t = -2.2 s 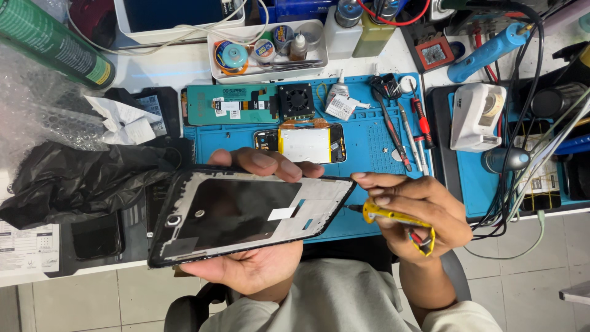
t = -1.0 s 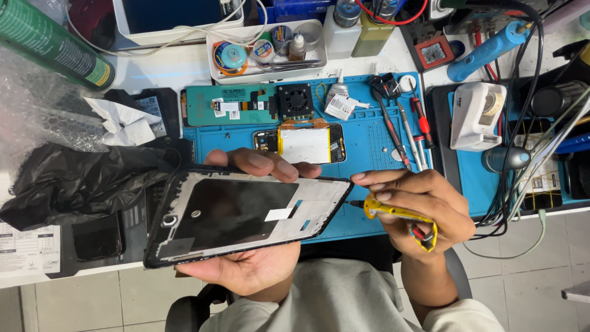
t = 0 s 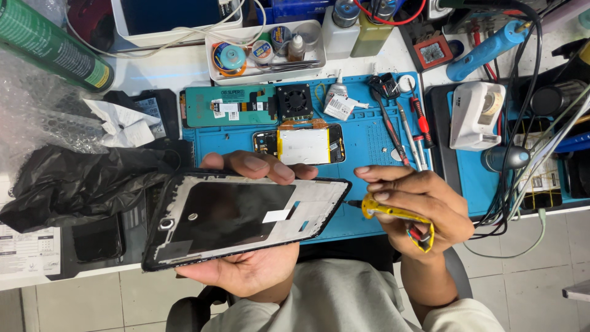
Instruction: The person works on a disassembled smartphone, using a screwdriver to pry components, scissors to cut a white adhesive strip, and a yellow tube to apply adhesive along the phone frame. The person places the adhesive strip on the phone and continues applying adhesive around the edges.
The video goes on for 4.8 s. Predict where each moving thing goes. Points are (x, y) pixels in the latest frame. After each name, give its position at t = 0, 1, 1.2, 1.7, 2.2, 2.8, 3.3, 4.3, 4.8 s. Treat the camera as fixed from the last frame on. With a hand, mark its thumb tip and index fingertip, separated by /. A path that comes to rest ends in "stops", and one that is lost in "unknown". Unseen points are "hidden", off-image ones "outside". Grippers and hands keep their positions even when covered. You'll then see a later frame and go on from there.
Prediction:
black and silver phone frame: (241, 217) (242, 218) (244, 217) (243, 218) (244, 219) (244, 214) (287, 163) (321, 166) (322, 169)
yellow adhesive tube: (398, 213) (406, 208) (406, 208) (409, 205) (411, 205) (424, 203) (426, 191) (382, 238) (384, 237)
left hand: (170, 271)/(224, 171) (169, 274)/(227, 172) (170, 272)/(228, 171) (168, 273)/(229, 171) (169, 275)/(230, 170) (163, 259)/(230, 161) (232, 141)/(292, 101) (283, 129)/(342, 132) (282, 131)/(342, 136)
right hand: (379, 201)/(388, 191) (385, 198)/(393, 186) (387, 197)/(394, 185) (389, 196)/(397, 183) (390, 191)/(400, 183) (406, 197)/(413, 181) (412, 196)/(409, 181) (371, 244)/(366, 219) (372, 248)/(369, 218)

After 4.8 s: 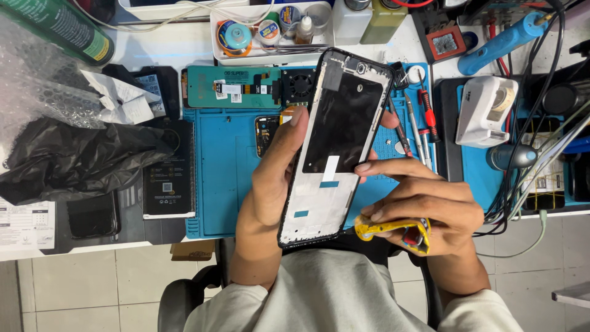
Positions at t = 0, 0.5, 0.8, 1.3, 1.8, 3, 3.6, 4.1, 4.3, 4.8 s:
black and silver phone frame: (334, 151) (335, 153) (335, 154) (335, 155) (336, 157) (339, 157) (340, 158) stops
left hand: (295, 109)/(358, 118) (293, 111)/(358, 124) (294, 112)/(361, 122) (293, 111)/(362, 122) (299, 113)/(366, 122) (309, 115)/(372, 127) (309, 116)/(371, 124) (313, 118)/(367, 124) (313, 118)/(369, 125) (314, 119)/(372, 124)
right hand: (379, 237)/(377, 206) (382, 242)/(378, 208) (382, 243)/(378, 208) (375, 241)/(375, 208) (377, 241)/(380, 208) (376, 234)/(384, 201) (377, 229)/(387, 198) (376, 233)/(386, 200) (374, 231)/(386, 197) (379, 221)/(391, 194)

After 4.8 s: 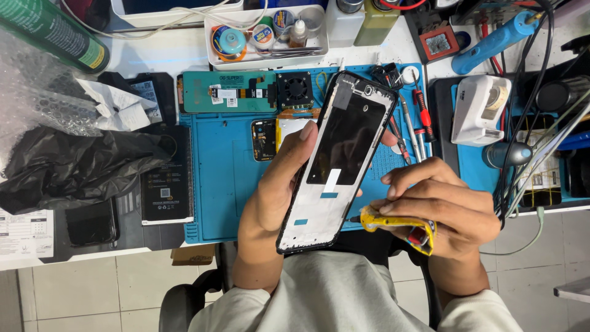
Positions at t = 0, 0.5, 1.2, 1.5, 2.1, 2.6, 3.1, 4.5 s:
yellow adhesive tube: (397, 223) (396, 225) (402, 224) (401, 222) (397, 215) (393, 210) (392, 208) (399, 191)
left hand: (306, 123)/(364, 127) (307, 123)/(366, 129) (314, 123)/(372, 131) (317, 127)/(368, 138) (315, 126)/(353, 135) (308, 126)/(366, 130) (306, 126)/(363, 132) (304, 117)/(364, 122)
right hand: (374, 223)/(385, 196) (377, 227)/(387, 196) (384, 224)/(394, 195) (383, 222)/(393, 191) (381, 216)/(390, 188) (375, 211)/(385, 185) (379, 210)/(386, 182) (381, 193)/(394, 172)

